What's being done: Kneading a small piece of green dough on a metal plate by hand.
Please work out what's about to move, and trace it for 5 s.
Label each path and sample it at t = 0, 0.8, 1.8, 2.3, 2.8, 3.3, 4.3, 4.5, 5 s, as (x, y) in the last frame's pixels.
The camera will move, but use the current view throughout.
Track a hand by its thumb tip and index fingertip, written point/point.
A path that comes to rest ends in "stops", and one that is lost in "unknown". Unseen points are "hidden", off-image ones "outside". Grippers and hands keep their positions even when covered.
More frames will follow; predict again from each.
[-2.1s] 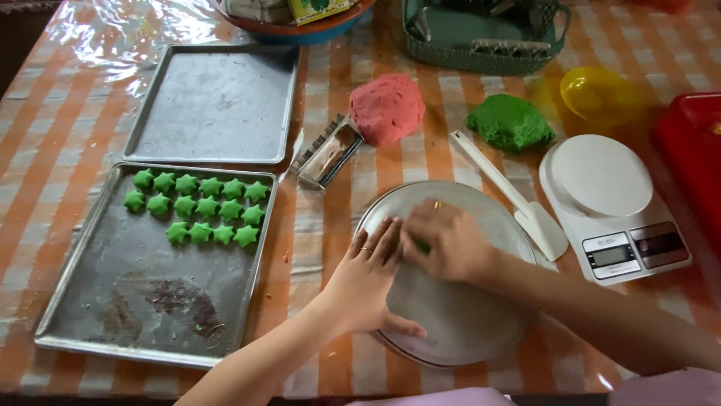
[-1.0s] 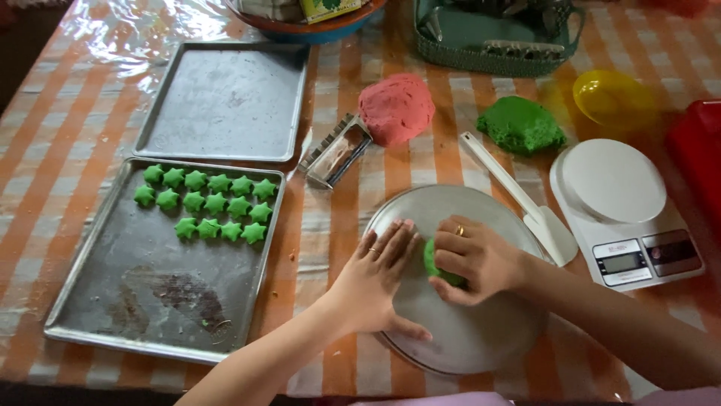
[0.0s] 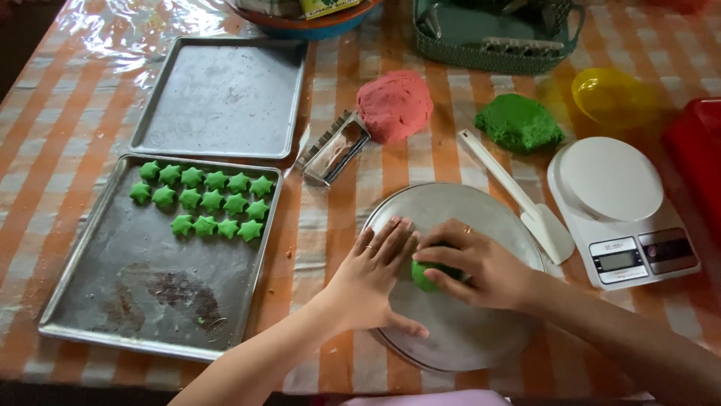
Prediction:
small ball of green dough: (434, 271) (449, 270) (448, 271) (455, 242) (447, 263) (440, 279) (442, 251) (444, 259) (441, 247)
left hand: (425, 334)/(414, 232) (425, 335)/(415, 233) (422, 330)/(409, 229) (425, 319)/(401, 221) stops
right hand: (428, 276)/(416, 257) (423, 294)/(423, 254) (422, 271)/(427, 267) (447, 205)/(443, 216) (427, 259)/(419, 260) (415, 295)/(419, 278) (432, 252)/(420, 232) (447, 277)/(416, 245) (440, 260)/(420, 231)

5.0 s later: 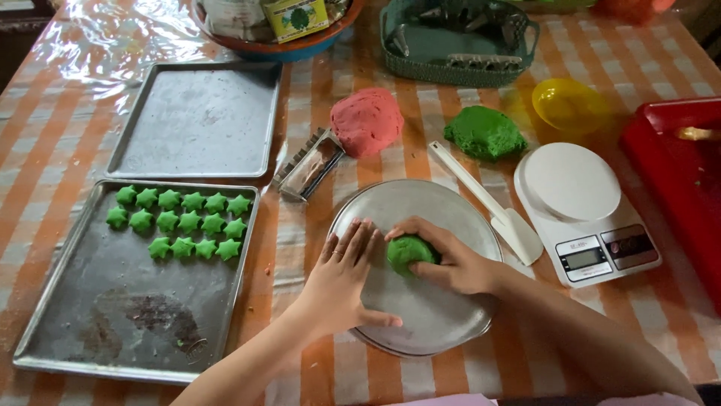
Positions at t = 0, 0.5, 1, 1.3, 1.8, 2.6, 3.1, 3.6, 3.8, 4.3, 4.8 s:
small ball of green dough: (411, 255) (412, 254) (414, 255) (414, 253) (427, 265) (423, 260) (431, 248) (424, 261) (417, 288) (427, 261) (427, 280)
right hand: (411, 267)/(390, 240) (426, 273)/(392, 241) (434, 278)/(391, 243) (412, 268)/(395, 243) (398, 278)/(399, 273) (404, 240)/(399, 249) (449, 200)/(429, 214) (403, 252)/(398, 249) (392, 282)/(396, 281) (432, 222)/(393, 236) (404, 296)/(398, 283)

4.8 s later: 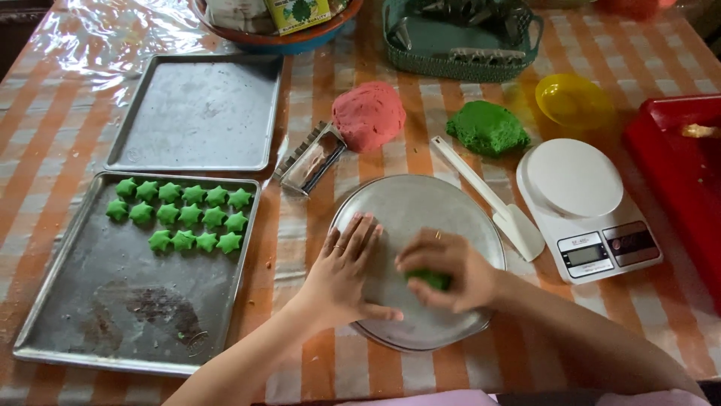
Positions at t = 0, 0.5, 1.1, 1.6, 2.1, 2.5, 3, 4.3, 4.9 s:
small ball of green dough: (428, 274) (428, 258) (398, 265) (404, 262) (413, 250) (422, 248) (438, 269) (390, 239) (425, 224)
right hand: (407, 290)/(400, 276) (391, 261)/(402, 265) (374, 267)/(385, 267) (403, 278)/(385, 248) (394, 274)/(393, 229) (429, 187)/(413, 186) (424, 294)/(419, 266) (364, 238)/(380, 237) (399, 246)/(395, 214)

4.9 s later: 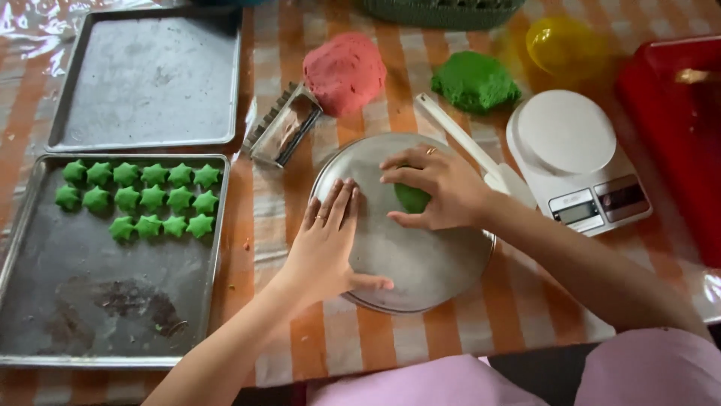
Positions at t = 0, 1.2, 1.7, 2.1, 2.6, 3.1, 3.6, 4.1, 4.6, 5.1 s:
small ball of green dough: (415, 191) (396, 244) (385, 209) (400, 216) (396, 211) (378, 223) (401, 192) (407, 227) (416, 232) (399, 236)
right hand: (388, 216)/(382, 182) (371, 262)/(368, 254) (359, 222)/(362, 209) (377, 222)/(373, 208) (376, 208)/(377, 206) (355, 220)/(369, 219) (399, 163)/(386, 168) (397, 272)/(389, 212) (414, 303)/(387, 262) (372, 243)/(388, 239)

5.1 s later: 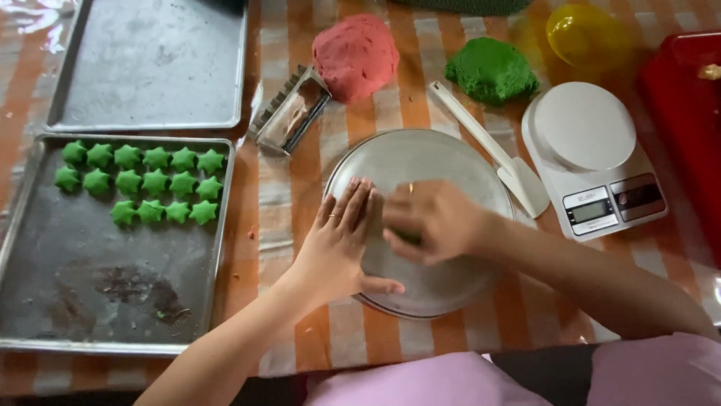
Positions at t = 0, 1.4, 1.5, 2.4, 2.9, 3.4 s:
small ball of green dough: (409, 231) (391, 225) (393, 216) (408, 208) (406, 226) (427, 207)
left hand: (400, 295)/(374, 196) (403, 299)/(359, 185) (401, 297)/(356, 181) (399, 285)/(366, 177) (395, 282)/(367, 181) (399, 280)/(369, 185)
right hand: (382, 239)/(398, 235) (368, 237)/(359, 223) (370, 232)/(369, 217) (381, 217)/(393, 206) (377, 253)/(378, 214) (428, 177)/(400, 181)

